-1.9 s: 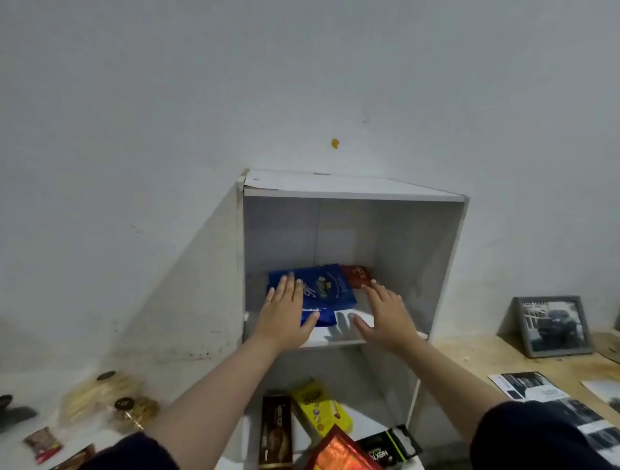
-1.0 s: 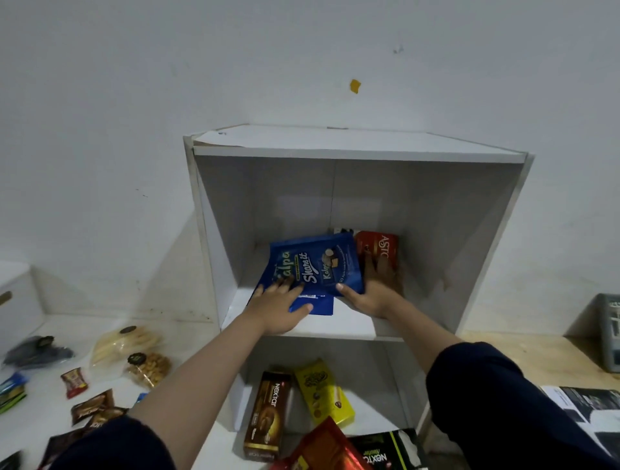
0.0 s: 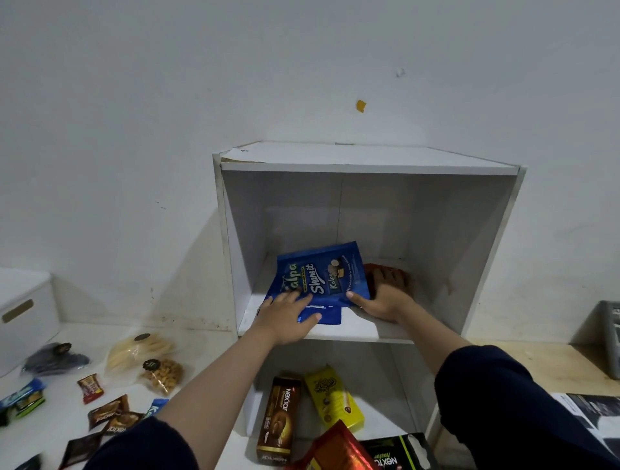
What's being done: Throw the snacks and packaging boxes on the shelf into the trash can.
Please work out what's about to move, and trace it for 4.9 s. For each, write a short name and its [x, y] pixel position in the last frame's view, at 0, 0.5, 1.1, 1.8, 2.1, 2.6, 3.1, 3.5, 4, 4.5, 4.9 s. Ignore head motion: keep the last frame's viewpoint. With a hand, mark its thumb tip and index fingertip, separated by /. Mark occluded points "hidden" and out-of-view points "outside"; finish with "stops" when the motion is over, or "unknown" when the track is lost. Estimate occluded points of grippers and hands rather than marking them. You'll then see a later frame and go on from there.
blue Kalpa snack pouches: [318, 279] [314, 291] [305, 307] [228, 446] outside outside hidden hidden hidden hidden hidden
red Astor snack box: [386, 278] [387, 298] [370, 320] [322, 402] outside outside outside outside outside outside outside
left hand: [317, 312]/[311, 291] [307, 352]/[306, 306] [279, 331]/[298, 316] outside outside unknown
right hand: [344, 294]/[361, 279] [344, 318]/[371, 292] [383, 343]/[377, 310] outside/[346, 445] outside unknown

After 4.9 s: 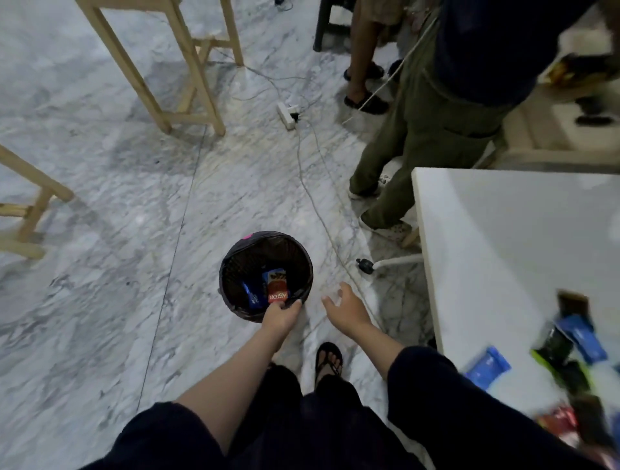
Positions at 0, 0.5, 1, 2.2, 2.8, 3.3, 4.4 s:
left hand: [301, 301]/[298, 316] [384, 384]/[368, 351] outside unknown
right hand: [322, 293]/[341, 281] [419, 401]/[450, 392] outside unknown

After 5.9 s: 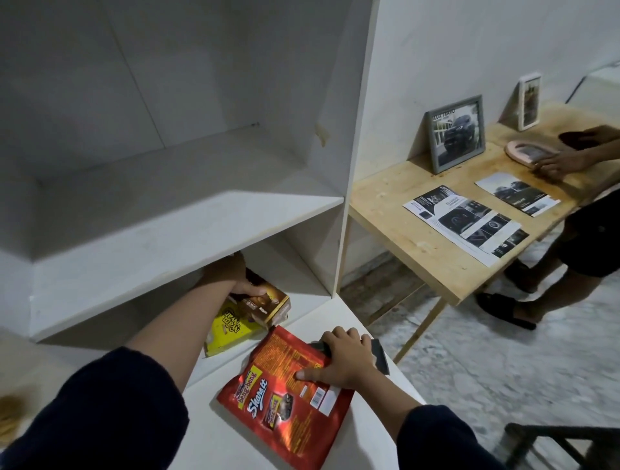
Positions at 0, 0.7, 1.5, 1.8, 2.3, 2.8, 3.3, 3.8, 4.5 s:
brown Nextar box: [262, 298] [236, 326] [269, 353] [273, 402] outside outside hidden hidden hidden
yellow snack box: [231, 328] [236, 351] [233, 344] [248, 376] [293, 407] outside hidden hidden hidden
red Share It pouch: [285, 395] [282, 397] [306, 469] outside outside outside hidden hidden hidden
black and green Nextar box: [360, 356] [364, 361] [368, 448] outside outside outside hidden hidden hidden
left hand: [263, 292]/[244, 264] [258, 311]/[241, 321] [247, 346]/[223, 350] [276, 388]/[247, 386] outside/[288, 437] outside unknown
right hand: [297, 371]/[318, 345] [296, 374]/[321, 350] [307, 419]/[335, 386] [318, 462]/[340, 424] outside outside unknown

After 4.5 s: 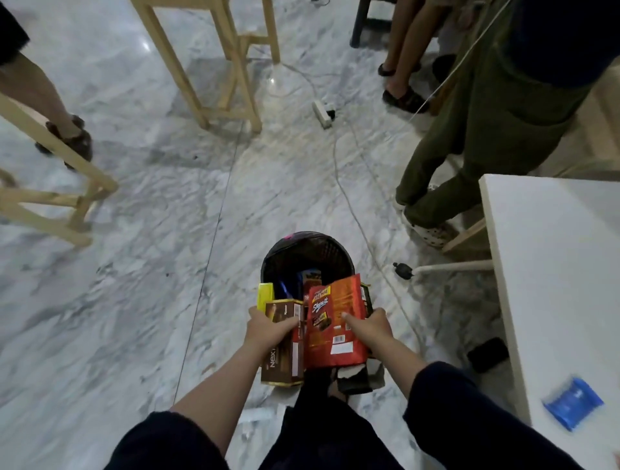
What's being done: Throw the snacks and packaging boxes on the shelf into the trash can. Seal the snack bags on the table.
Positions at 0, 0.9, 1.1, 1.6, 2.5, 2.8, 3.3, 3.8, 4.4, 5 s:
brown Nextar box: [283, 341] [301, 277] [301, 277] [301, 277] hidden hidden hidden hidden hidden hidden
yellow snack box: [265, 298] [291, 281] [316, 283] [316, 283] hidden hidden hidden hidden hidden hidden
red Share It pouch: [334, 322] [311, 236] [311, 236] hidden hidden hidden hidden hidden hidden hidden
black and green Nextar box: [361, 366] [325, 257] [322, 262] hidden hidden hidden hidden hidden hidden hidden
left hand: [297, 318]/[265, 312] [300, 253]/[284, 266] [305, 271]/[297, 277] [323, 302]/[309, 314] outside outside outside outside outside unknown
right hand: [344, 314]/[365, 315] [319, 254]/[340, 252] [323, 263]/[341, 264] [339, 297]/[357, 297] outside outside outside outside outside unknown

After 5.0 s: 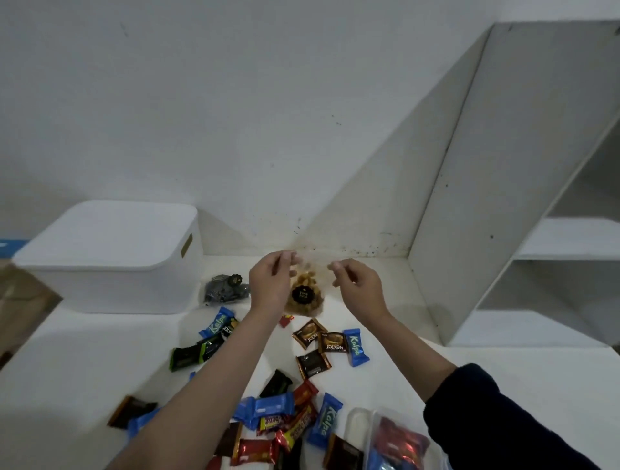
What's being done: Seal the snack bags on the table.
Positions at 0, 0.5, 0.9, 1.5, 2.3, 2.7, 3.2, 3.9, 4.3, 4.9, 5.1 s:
clear bag of brown snacks: [305, 291] [324, 322] [344, 322] [349, 323] [359, 327] [354, 330] [359, 332] [351, 335] stops
left hand: [286, 251]/[297, 251] [303, 271]/[315, 280] [326, 277]/[337, 286] [336, 276]/[343, 289] [344, 288]/[350, 296] [343, 289]/[353, 303] [345, 293]/[357, 298] [353, 296]/[358, 299] [354, 297]/[358, 300] [359, 296]/[356, 299] [355, 296]/[353, 302]
right hand: [333, 264]/[328, 270] [368, 288]/[365, 294] [385, 284]/[381, 297] [384, 286]/[385, 292] [395, 290]/[397, 299] [383, 295]/[384, 299] [385, 293]/[383, 300] [370, 300]/[370, 300] [371, 297]/[369, 299] [370, 299]/[364, 298] [366, 299]/[362, 301]

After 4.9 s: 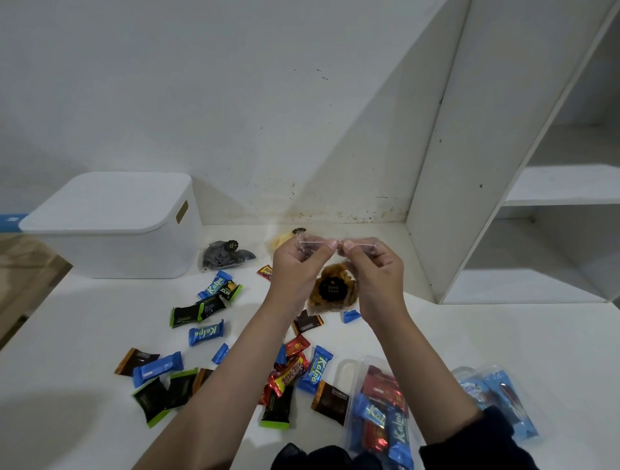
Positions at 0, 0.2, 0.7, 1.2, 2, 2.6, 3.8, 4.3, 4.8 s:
clear bag of brown snacks: [333, 283] [331, 283] [320, 284] [316, 285] [305, 288] [311, 293] [344, 311] stops
left hand: [334, 241]/[331, 242] [330, 241]/[328, 246] [317, 242]/[317, 243] [294, 233]/[312, 247] [300, 235]/[318, 253] [312, 239]/[321, 250] [345, 280]/[346, 280] [338, 282]/[340, 285] [337, 283]/[340, 284]
right hand: [346, 244]/[341, 244] [342, 243]/[337, 245] [335, 248]/[329, 250] [341, 253]/[327, 257] [333, 262]/[333, 249] [327, 268]/[327, 268] [344, 293]/[345, 290] [343, 286]/[341, 293] [347, 286]/[343, 292]

